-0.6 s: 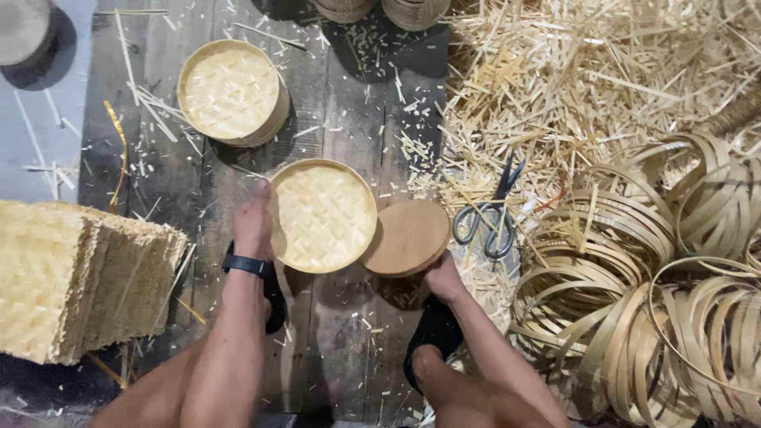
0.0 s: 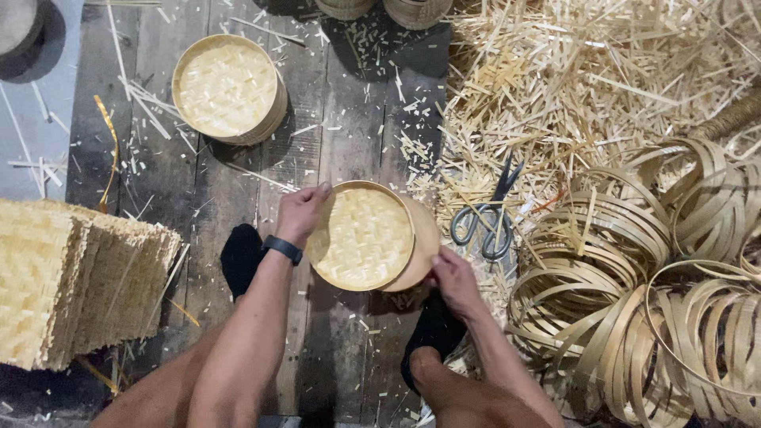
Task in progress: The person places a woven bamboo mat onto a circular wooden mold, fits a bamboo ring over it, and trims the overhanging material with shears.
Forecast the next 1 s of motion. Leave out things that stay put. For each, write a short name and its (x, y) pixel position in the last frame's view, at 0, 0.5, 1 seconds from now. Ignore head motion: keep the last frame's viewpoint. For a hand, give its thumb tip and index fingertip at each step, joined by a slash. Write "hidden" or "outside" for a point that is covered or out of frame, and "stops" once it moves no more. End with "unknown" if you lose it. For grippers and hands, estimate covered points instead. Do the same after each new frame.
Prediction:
round woven bamboo tray: (360, 237) (381, 234) (389, 210)
circular wooden mold: (402, 246) (391, 252) (380, 257)
left hand: (327, 187)/(330, 192) (400, 218)/(394, 201) (380, 268)/(392, 246)
right hand: (432, 260)/(426, 248) (432, 237)/(442, 224) (461, 262)/(474, 248)

